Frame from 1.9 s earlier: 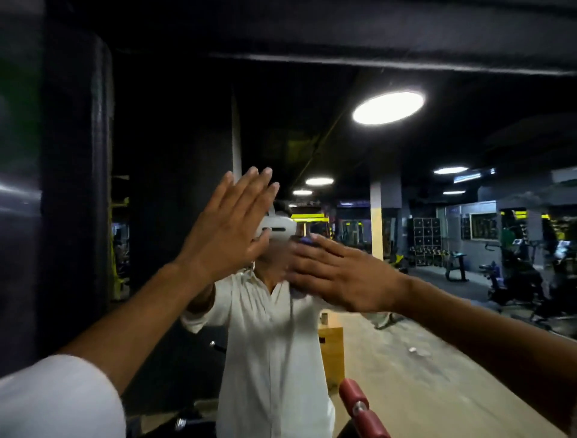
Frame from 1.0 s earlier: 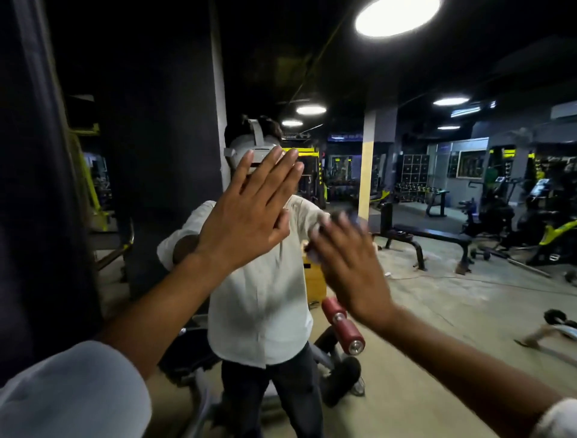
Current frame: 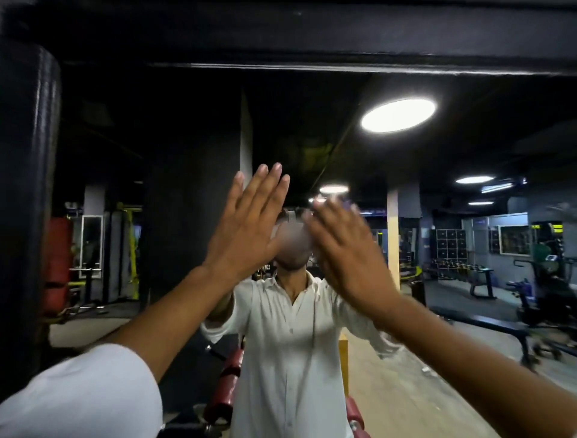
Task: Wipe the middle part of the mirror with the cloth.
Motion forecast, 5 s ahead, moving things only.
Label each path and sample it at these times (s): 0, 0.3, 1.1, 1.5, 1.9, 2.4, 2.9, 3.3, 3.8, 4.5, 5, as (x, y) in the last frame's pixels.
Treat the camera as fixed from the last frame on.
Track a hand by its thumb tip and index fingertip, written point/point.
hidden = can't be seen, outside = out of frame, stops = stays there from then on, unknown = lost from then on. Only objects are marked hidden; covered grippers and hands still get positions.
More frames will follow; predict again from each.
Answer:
gray and blue cloth: (332, 220) (371, 184) (338, 417) (350, 296) (360, 237) (356, 217) (371, 346) (391, 377) (416, 407) (468, 192) (450, 220)
left hand: (284, 220)/(279, 175) (295, 245)/(296, 197) (296, 347)/(293, 297) (308, 257)/(312, 211) (319, 229)/(315, 182) (320, 242)/(313, 195) (334, 308)/(335, 262) (344, 340)/(344, 296) (349, 353)/(342, 306) (385, 240)/(374, 184) (385, 255)/(379, 202)
right hand: (317, 245)/(310, 210) (364, 197)/(360, 167) outside/(326, 428) (358, 323)/(334, 297) (346, 269)/(336, 232) (355, 234)/(343, 199) (382, 376)/(358, 350) (404, 413)/(379, 386) outside/(408, 418) (458, 202)/(462, 168) (441, 235)/(446, 200)

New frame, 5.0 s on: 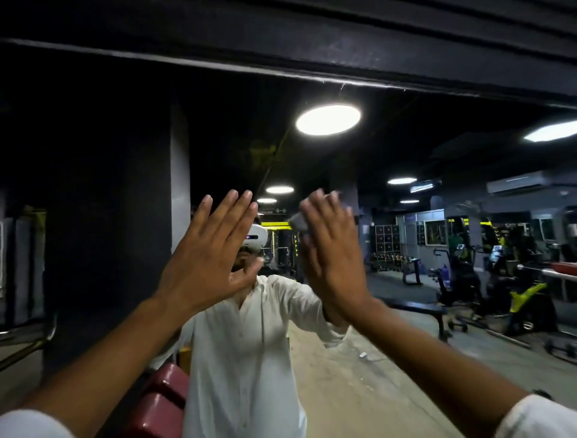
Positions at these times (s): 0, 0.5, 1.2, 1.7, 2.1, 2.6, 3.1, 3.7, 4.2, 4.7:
gray and blue cloth: (316, 219) (310, 336) (358, 272) (412, 172) (429, 163) (429, 240) (421, 316) (417, 323) (446, 212) (454, 253)
left hand: (258, 256)/(248, 202) (247, 339)/(252, 295) (299, 300)/(311, 255) (327, 248)/(329, 204) (350, 246)/(353, 203) (358, 287)/(369, 251) (365, 336)/(368, 294) (374, 297)/(377, 269) (395, 234)/(394, 195) (417, 276)/(408, 233)
right hand: (308, 234)/(312, 199) (307, 365)/(293, 335) (357, 291)/(346, 262) (407, 180)/(412, 151) (429, 169)/(430, 143) (424, 254)/(424, 224) (423, 336)/(414, 309) (424, 347)/(407, 323) (440, 230)/(439, 199) (448, 280)/(445, 249)

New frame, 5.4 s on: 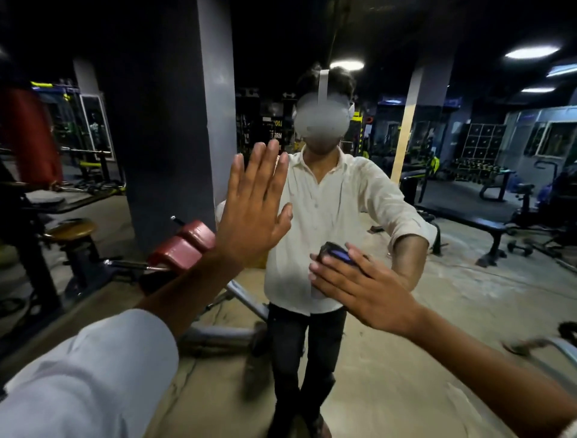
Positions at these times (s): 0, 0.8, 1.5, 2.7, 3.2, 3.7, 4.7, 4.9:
gray and blue cloth: (334, 262) (345, 138) outside (422, 184) (391, 263) (448, 169) (472, 155) (478, 188)
left hand: (289, 200)/(281, 153) (311, 107)/(314, 40) (330, 110)/(335, 41) (362, 181)/(370, 132) (361, 190)/(371, 138) (431, 96)/(449, 22) (427, 159)/(447, 98) (416, 190)/(436, 138)
right hand: (339, 282)/(318, 266) (346, 163)/(330, 120) (448, 16)/outside (416, 200)/(421, 161) (390, 288)/(372, 261) (445, 196)/(433, 158) (459, 187)/(457, 146) (481, 211)/(464, 180)

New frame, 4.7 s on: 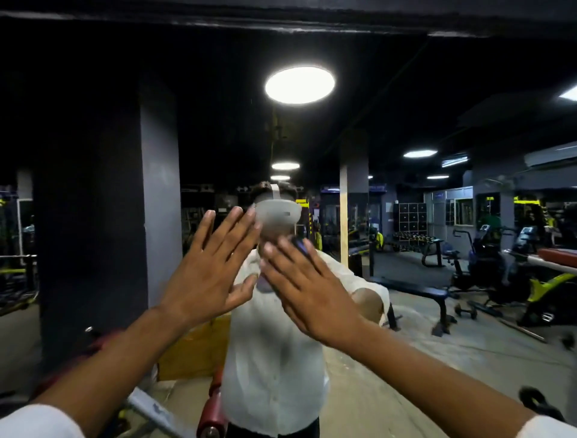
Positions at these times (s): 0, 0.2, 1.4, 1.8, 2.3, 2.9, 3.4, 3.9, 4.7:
gray and blue cloth: (286, 262) (298, 289) (347, 235) (366, 188) (357, 262) (343, 395) (358, 339) (401, 204) (408, 341)
left hand: (252, 267)/(252, 219) (251, 295)/(253, 250) (306, 234)/(302, 189) (306, 237)/(302, 191) (321, 262)/(309, 212) (308, 327)/(317, 288) (307, 310)/(316, 270) (357, 217)/(361, 175) (374, 293)/(371, 252)
right hand: (283, 290)/(269, 256) (307, 310)/(282, 284) (341, 253)/(338, 216) (358, 206)/(357, 169) (354, 286)/(344, 251) (359, 422)/(325, 414) (370, 356)/(343, 336) (400, 223)/(389, 192) (418, 361)/(395, 338)

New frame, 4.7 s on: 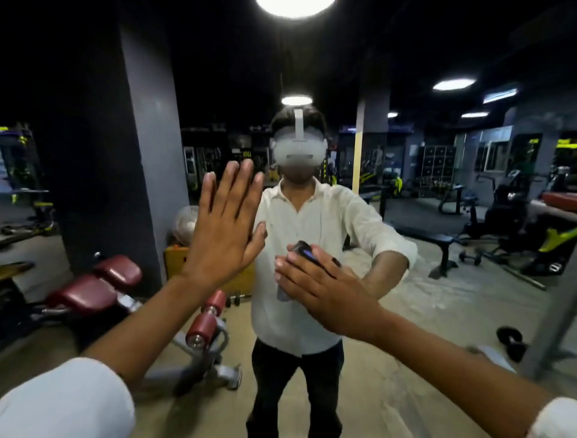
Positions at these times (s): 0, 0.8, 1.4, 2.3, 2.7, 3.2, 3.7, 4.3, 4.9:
gray and blue cloth: (298, 266) (321, 278) (358, 133) (408, 137) (369, 263) (400, 246) (506, 92) (533, 47) (436, 279)
left hand: (261, 217)/(252, 171) (272, 270)/(262, 225) (288, 170)/(289, 141) (320, 203)/(330, 160) (326, 253)/(328, 210) (341, 247)/(340, 201) (421, 155)/(427, 97) (432, 134)/(439, 74) (416, 237)/(427, 192)
right hand: (307, 286)/(281, 263) (326, 298)/(302, 280) (357, 152)/(345, 113) (403, 154)/(408, 111) (374, 280)/(350, 261) (402, 266)/(385, 240) (492, 116)/(509, 61) (527, 70)/(529, 18) (443, 296)/(420, 277)

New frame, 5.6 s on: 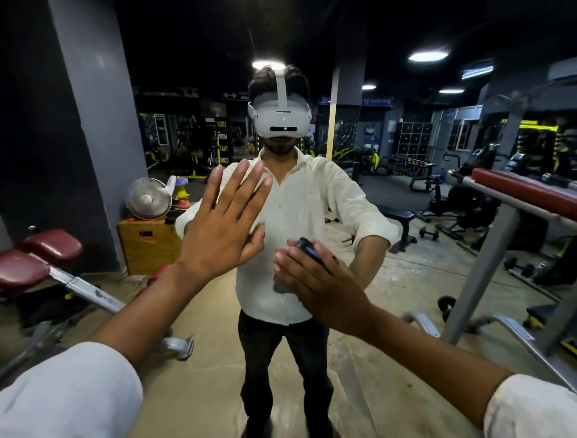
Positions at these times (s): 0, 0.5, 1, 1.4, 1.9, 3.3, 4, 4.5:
gray and blue cloth: (299, 262) (347, 157) (449, 18) (397, 146) (365, 266) (488, 135) (480, 209) (445, 276)
left hand: (260, 216)/(261, 172) (304, 134)/(312, 73) (355, 80)/(364, 10) (355, 150)/(365, 97) (341, 211)/(349, 170) (440, 137)/(458, 96) (408, 228)/(423, 194) (411, 230)/(427, 194)
right hand: (301, 278)/(279, 258) (347, 177)/(331, 138) (444, 42)/outside (396, 170)/(390, 127) (368, 283)/(350, 265) (482, 156)/(486, 110) (470, 224)/(482, 188) (443, 291)/(430, 271)

